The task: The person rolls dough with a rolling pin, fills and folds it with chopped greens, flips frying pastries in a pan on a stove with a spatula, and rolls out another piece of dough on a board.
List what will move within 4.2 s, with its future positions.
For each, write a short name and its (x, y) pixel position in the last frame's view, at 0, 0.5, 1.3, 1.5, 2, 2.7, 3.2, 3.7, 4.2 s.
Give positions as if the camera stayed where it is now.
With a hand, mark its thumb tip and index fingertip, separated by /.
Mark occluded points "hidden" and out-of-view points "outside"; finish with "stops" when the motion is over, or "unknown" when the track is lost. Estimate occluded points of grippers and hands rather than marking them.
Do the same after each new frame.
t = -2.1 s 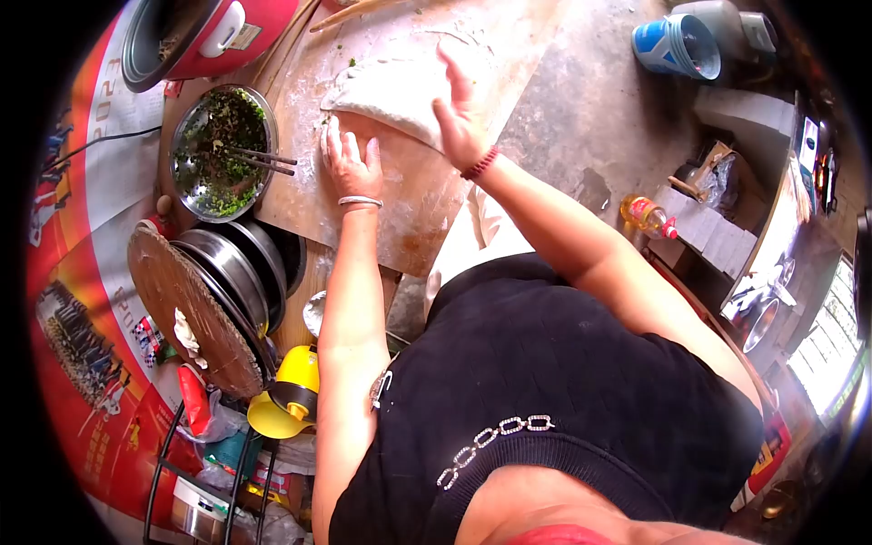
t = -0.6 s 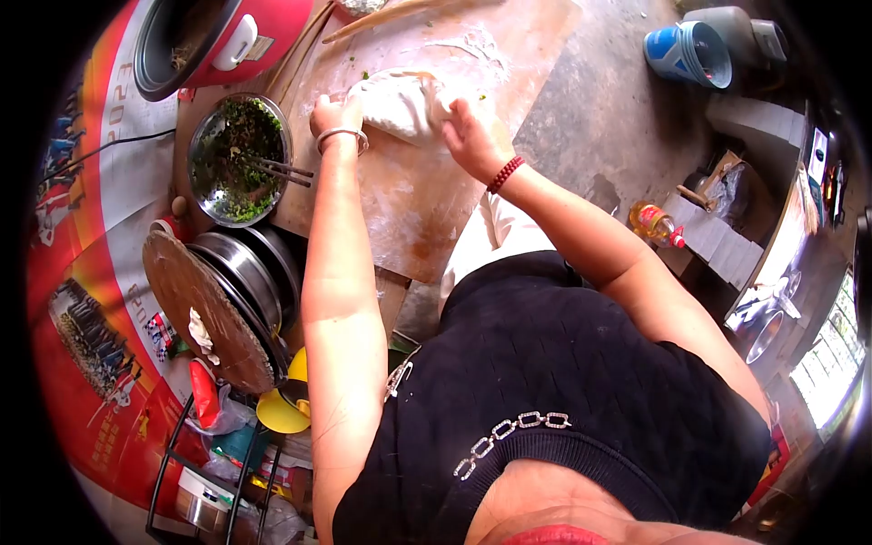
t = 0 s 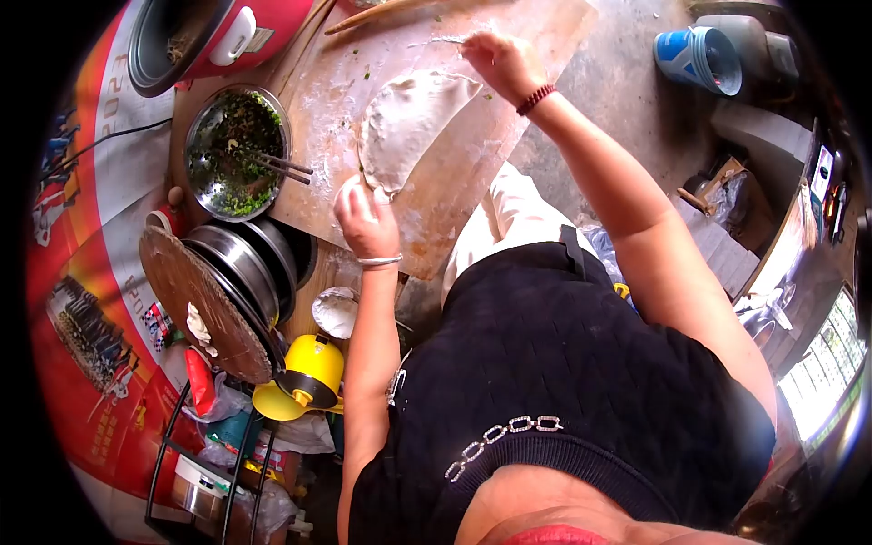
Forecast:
folded half-moon of filled dough: (406, 123) (411, 106) (414, 114) (416, 116) (416, 107) (457, 101) hidden hidden hidden
left hand: (376, 188)/(364, 186) (450, 128)/(428, 93) (430, 127)/(407, 82) (431, 128)/(408, 86) (465, 129)/(445, 88) (467, 154)/(434, 97) (596, 90)/(585, 43) (650, 73)/(654, 37) (760, 86)/(762, 75)
right hand: (463, 52)/(466, 46) (455, 85)/(473, 78) (428, 68)/(462, 51) (431, 69)/(464, 59) (471, 82)/(491, 75) (481, 50)/(495, 59) (708, 116)/(685, 108) (777, 222)/(770, 217) (763, 272)/(759, 269)

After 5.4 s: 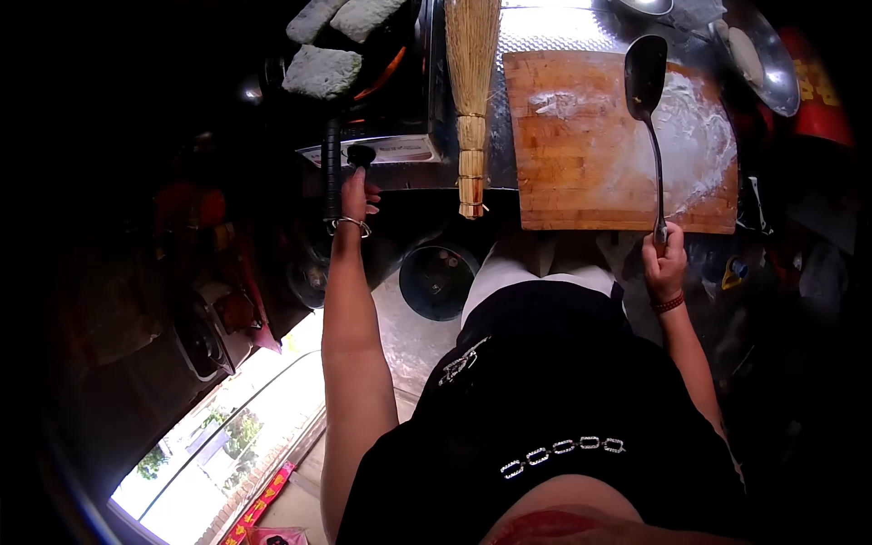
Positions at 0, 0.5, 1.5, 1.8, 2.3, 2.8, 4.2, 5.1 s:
metal spatula with wooden handle: (655, 147) (637, 161) (640, 162) (636, 170) (636, 166) (623, 184) (581, 117) (373, 9)
left hand: (357, 167)/(370, 180) (361, 159)/(369, 181) (359, 164)/(363, 185) (358, 164)/(362, 187) (360, 163)/(363, 187) (349, 163)/(360, 185) (350, 148)/(346, 162) (367, 148)/(367, 158)
right hand: (650, 237)/(658, 227) (622, 237)/(630, 221) (625, 228)/(632, 210) (623, 228)/(630, 210) (625, 226)/(633, 207) (613, 230)/(621, 212) (605, 269)/(614, 246) outside

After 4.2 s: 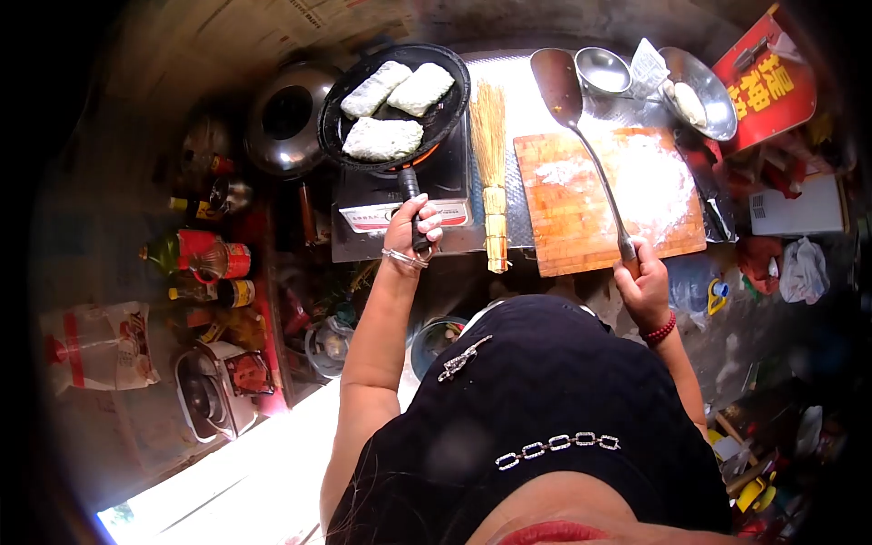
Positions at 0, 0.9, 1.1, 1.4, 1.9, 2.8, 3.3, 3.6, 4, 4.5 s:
metal spatula with wooden handle: (595, 159) (482, 87) (472, 85) (460, 86) (468, 99) (464, 106) (453, 124) (442, 135) (428, 152) (448, 146)
right hand: (622, 264)/(624, 246) (545, 82)/(520, 67) (533, 69)/(507, 61) (514, 60)/(489, 61) (525, 99)/(510, 90) (526, 95)/(501, 87) (512, 112)/(486, 110) (491, 143)/(470, 134) (453, 156)/(446, 168) (483, 160)/(470, 166)

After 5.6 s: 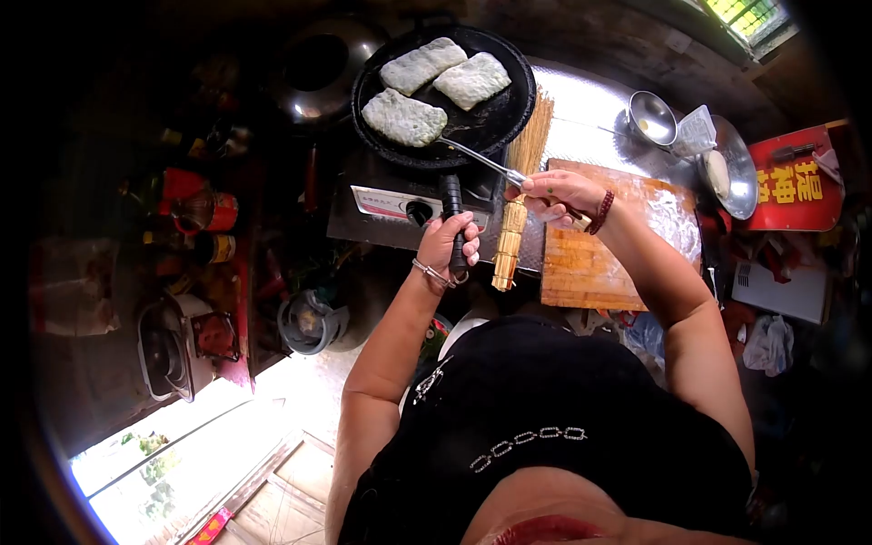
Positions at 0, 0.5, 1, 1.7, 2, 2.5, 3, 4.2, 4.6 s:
metal spatula with wooden handle: (488, 162) (513, 156) (509, 154) (481, 152) (483, 168) (497, 162) (503, 162) (534, 153) (521, 142)
rectangular stuffed pastry: (405, 117) (429, 106) (420, 117) (405, 111) (405, 116) (422, 117) (424, 117) (423, 134) (409, 123)
left hand: (466, 212)/(466, 221) (465, 212)/(464, 222) (465, 212)/(465, 221) (467, 212)/(465, 222) (466, 212)/(465, 223) (463, 210)/(461, 219) (400, 190)/(397, 194) (437, 116)/(458, 110) (409, 93)/(423, 73)
right hand: (526, 183)/(509, 198) (568, 194)/(547, 204) (553, 174)/(539, 192) (515, 173)/(505, 188) (533, 202)/(515, 208) (545, 187)/(531, 205) (546, 195)/(534, 203) (553, 181)/(553, 191) (549, 164)/(536, 174)

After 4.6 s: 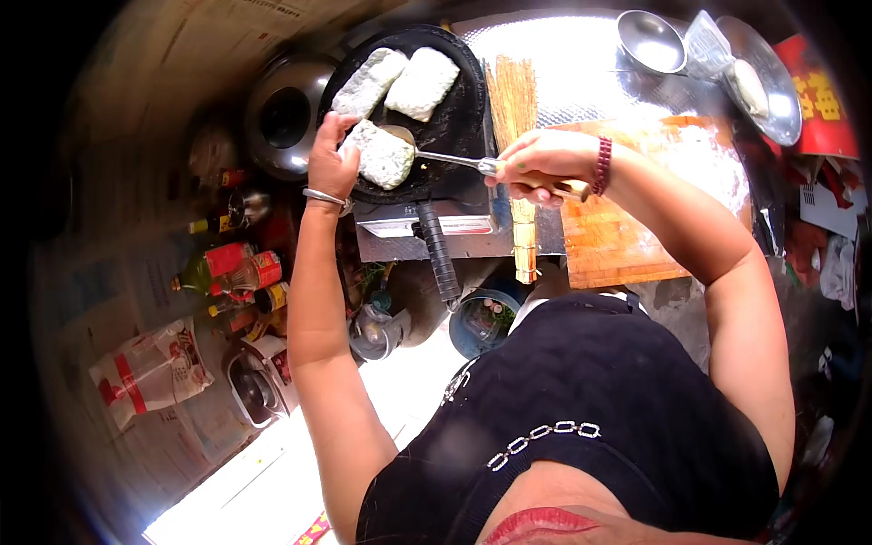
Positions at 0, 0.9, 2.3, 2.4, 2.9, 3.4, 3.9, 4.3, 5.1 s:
metal spatula with wooden handle: (463, 161) (427, 155) (449, 179) (438, 181) (409, 180) (436, 185) (429, 174) (452, 176) (492, 128)
rectangular stuffed pastry: (379, 154) (362, 129) (368, 169) stops
rectangular stuffed pastry: (422, 83) (422, 83) (422, 83) (422, 83) (422, 83) (408, 91) (396, 101) (388, 102) (383, 126)
left hand: (350, 144)/(353, 119) (321, 122)/(344, 108) (417, 245)/(431, 243) (422, 239)/(439, 239) (440, 235)/(445, 242) (429, 242)/(434, 247) (428, 242)/(434, 246) (429, 242)/(434, 246) (395, 276)/(395, 259)
right hand: (500, 176)/(495, 186) (484, 203)/(490, 195) (486, 189)/(483, 207) (474, 191)/(473, 209) (433, 170)/(430, 195) (474, 191)/(458, 203) (451, 165)/(458, 184) (483, 189)/(487, 217) (531, 197)/(529, 147)

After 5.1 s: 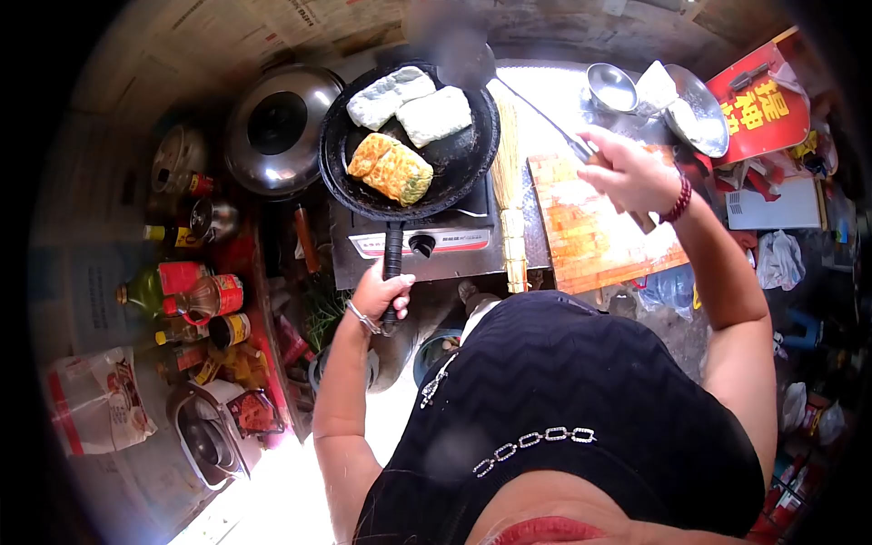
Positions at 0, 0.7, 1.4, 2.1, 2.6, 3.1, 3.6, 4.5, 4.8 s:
metal spatula with wooden handle: (552, 123) (536, 103) (529, 88) (529, 65) (528, 85) (530, 89) (516, 81) (515, 108) (517, 102)
rectangular stuffed pastry: (435, 116) (435, 116) (420, 140) (433, 135) (426, 148) (422, 151) (417, 154) (416, 146) (443, 89)
left hand: (413, 278)/(406, 264) (330, 245)/(328, 219) (319, 216)/(306, 198) (381, 206)/(369, 197) (375, 214)/(366, 205) (386, 206)/(378, 198) (397, 157)/(392, 156) (335, 209)/(334, 206) (347, 221)/(352, 221)
right hand: (585, 172)/(574, 141) (566, 125)/(573, 125) (561, 86)/(557, 90) (582, 53)/(583, 61) (568, 68)/(575, 76) (575, 72)/(561, 70) (535, 74)/(530, 70) (567, 105)/(563, 103) (573, 119)/(576, 124)

